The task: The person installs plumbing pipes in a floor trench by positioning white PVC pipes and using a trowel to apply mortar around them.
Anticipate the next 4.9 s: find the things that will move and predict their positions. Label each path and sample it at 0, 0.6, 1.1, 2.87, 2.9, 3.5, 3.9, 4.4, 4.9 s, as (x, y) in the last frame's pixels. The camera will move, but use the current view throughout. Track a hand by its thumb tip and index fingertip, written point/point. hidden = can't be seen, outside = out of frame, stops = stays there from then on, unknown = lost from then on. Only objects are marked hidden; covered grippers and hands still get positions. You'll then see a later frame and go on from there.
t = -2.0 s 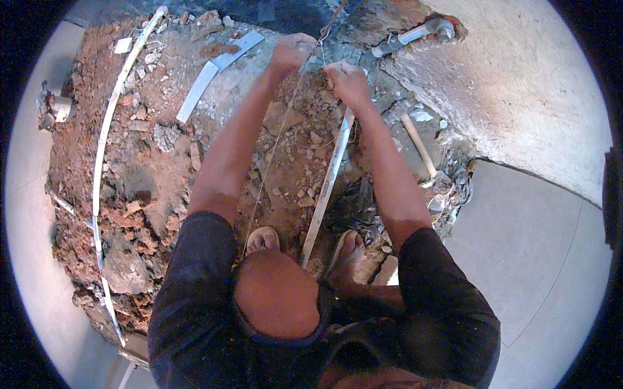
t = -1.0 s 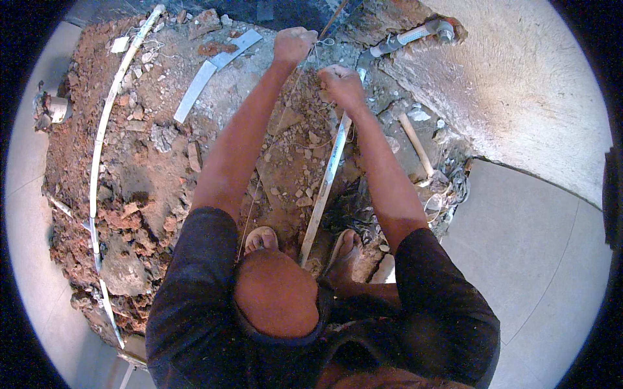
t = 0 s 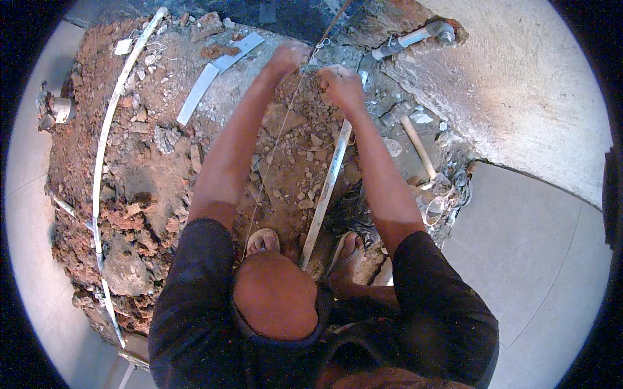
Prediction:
thin white string line: (311, 58) (321, 63) (322, 62) (324, 64) (325, 64) (315, 49) (319, 58) (310, 98) (295, 102)
left hand: (309, 56)/(307, 57) (316, 53)/(318, 49) (315, 47)/(310, 49) (327, 79)/(322, 77) (328, 78)/(322, 76) (318, 37)/(321, 41) (313, 79)/(314, 77) (311, 165)/(310, 161) (294, 152)/(304, 147)
right hand: (324, 73)/(322, 76) (327, 78)/(325, 84) (329, 86)/(329, 89) (337, 52)/(330, 53) (338, 48)/(331, 49) (332, 34)/(328, 37) (338, 49)/(338, 54) (325, 54)/(322, 57) (314, 49)/(317, 54)

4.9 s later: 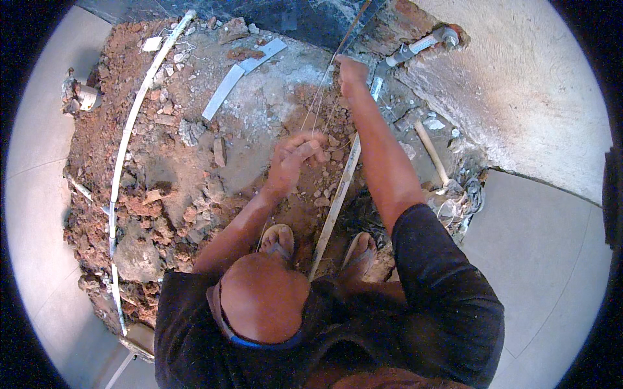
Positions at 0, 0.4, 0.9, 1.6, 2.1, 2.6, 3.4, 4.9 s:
thin white string line: (317, 103) (314, 101) (309, 105) (315, 99) (316, 105) (309, 107) (308, 113) (333, 78)
left hand: (314, 145)/(324, 142) (259, 117)/(267, 112) (227, 114)/(238, 107) (228, 90)/(240, 86) (246, 88)/(259, 84) (226, 85)/(224, 92) (226, 94)/(242, 85) (332, 74)/(323, 69)
right hand: (336, 56)/(338, 61) (343, 58)/(347, 64) (335, 59)/(335, 60) (337, 68)/(335, 63) (340, 77)/(339, 74) (334, 89)/(335, 86) (332, 87)/(331, 86) (340, 91)/(342, 91)

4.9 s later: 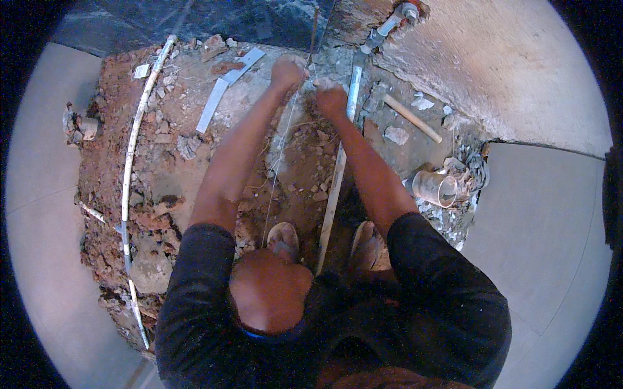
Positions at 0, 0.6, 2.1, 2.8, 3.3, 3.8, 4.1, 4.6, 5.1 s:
thin white string line: (310, 76) (299, 86) (309, 97) (304, 71) (303, 70) (303, 78) (306, 55) (302, 72) (357, 100)
left hand: (307, 72)/(299, 70) (301, 62)/(301, 60) (307, 67)/(309, 66) (304, 72)/(304, 61) (293, 64)/(291, 59) (295, 50)/(298, 45) (289, 48)/(285, 48) (281, 92)/(291, 94) (338, 97)/(339, 95)
right hand: (318, 87)/(321, 87) (323, 90)/(319, 86) (320, 115)/(317, 115) (309, 46)/(311, 44) (312, 48)/(311, 42) (305, 50)/(304, 53) (331, 49)/(327, 51) (366, 92)/(361, 93) (418, 171)/(419, 180)

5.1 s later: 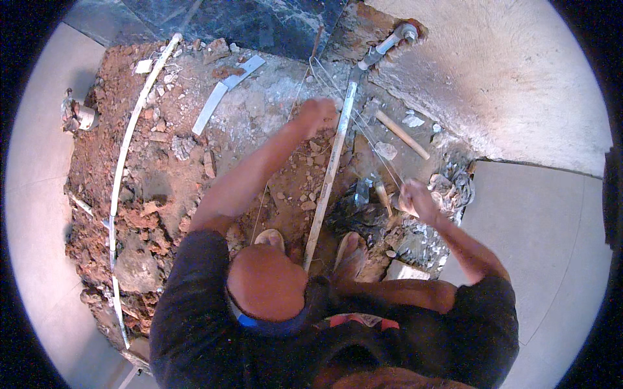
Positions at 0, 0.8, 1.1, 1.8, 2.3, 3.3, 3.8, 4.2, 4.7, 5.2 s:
thin white string line: (352, 115) (316, 127) (312, 94) (314, 71) (320, 82) (315, 75) (311, 76) (314, 75) (319, 73) (312, 69)
left hand: (334, 111)/(335, 109) (290, 69)/(288, 67) (302, 62)/(304, 59) (306, 70)/(302, 71) (314, 87)/(318, 85) (318, 88)/(323, 87) (321, 85)/(325, 89) (320, 85)/(327, 85) (322, 85)/(320, 87) (290, 77)/(290, 73)
right hand: (406, 186)/(406, 195) (415, 218)/(414, 214) (365, 106)/(368, 112) (337, 68)/(336, 72) (341, 89)/(342, 96) (321, 72)/(326, 79) (321, 71)/(316, 74) (322, 69)/(320, 70) (337, 65)/(343, 58) (340, 58)/(340, 53)

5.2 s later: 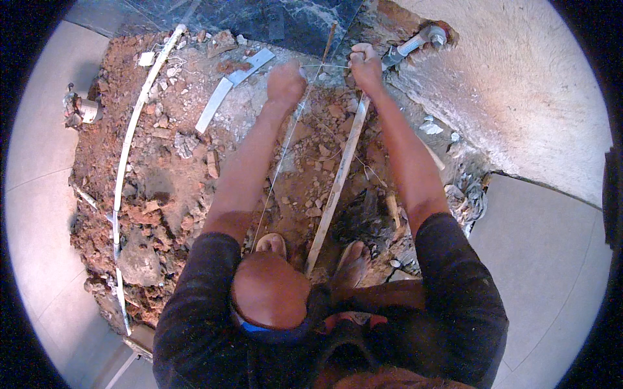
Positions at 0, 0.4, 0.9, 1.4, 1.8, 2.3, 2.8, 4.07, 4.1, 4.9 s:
thin white string line: (322, 66) (318, 65) (313, 79) (319, 71) (319, 71) (319, 68) (313, 71) (320, 67) stops
left hand: (298, 74)/(297, 70) (296, 70)/(295, 66) (306, 88)/(307, 86) (317, 70)/(319, 66) (322, 71)/(323, 69) (318, 72)/(321, 72) (312, 79)/(317, 77) (312, 68)/(308, 66) (311, 67)/(308, 66) (305, 59)/(305, 63)
right hand: (353, 54)/(353, 49) (340, 72)/(337, 71) (315, 69)/(319, 72) (318, 72)/(325, 68) (321, 78)/(328, 69) (327, 72)/(325, 71) (322, 71)/(321, 74) (330, 72)/(329, 72) (330, 72)/(329, 72) (330, 70)/(329, 65)

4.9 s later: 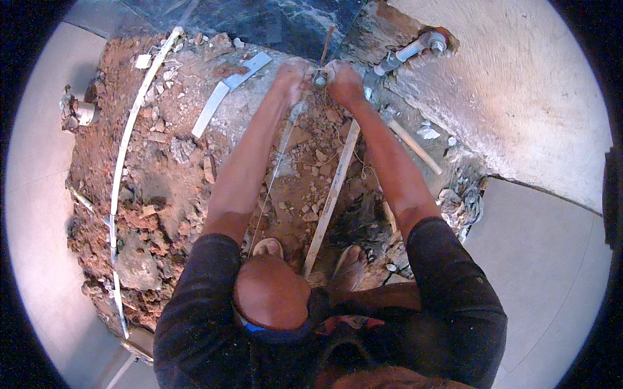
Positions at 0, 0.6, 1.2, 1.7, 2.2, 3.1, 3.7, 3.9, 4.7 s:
thin white string line: (318, 70) (308, 78) (242, 289) stops
left hand: (307, 62)/(306, 65) (288, 71)/(293, 75) (244, 315)/(238, 311) outside outside outside outside outside outside
right hand: (332, 74)/(331, 68) (319, 93)/(320, 86) (458, 302)/(452, 298) (489, 299)/(485, 293) (435, 306)/(434, 297) outside outside outside outside

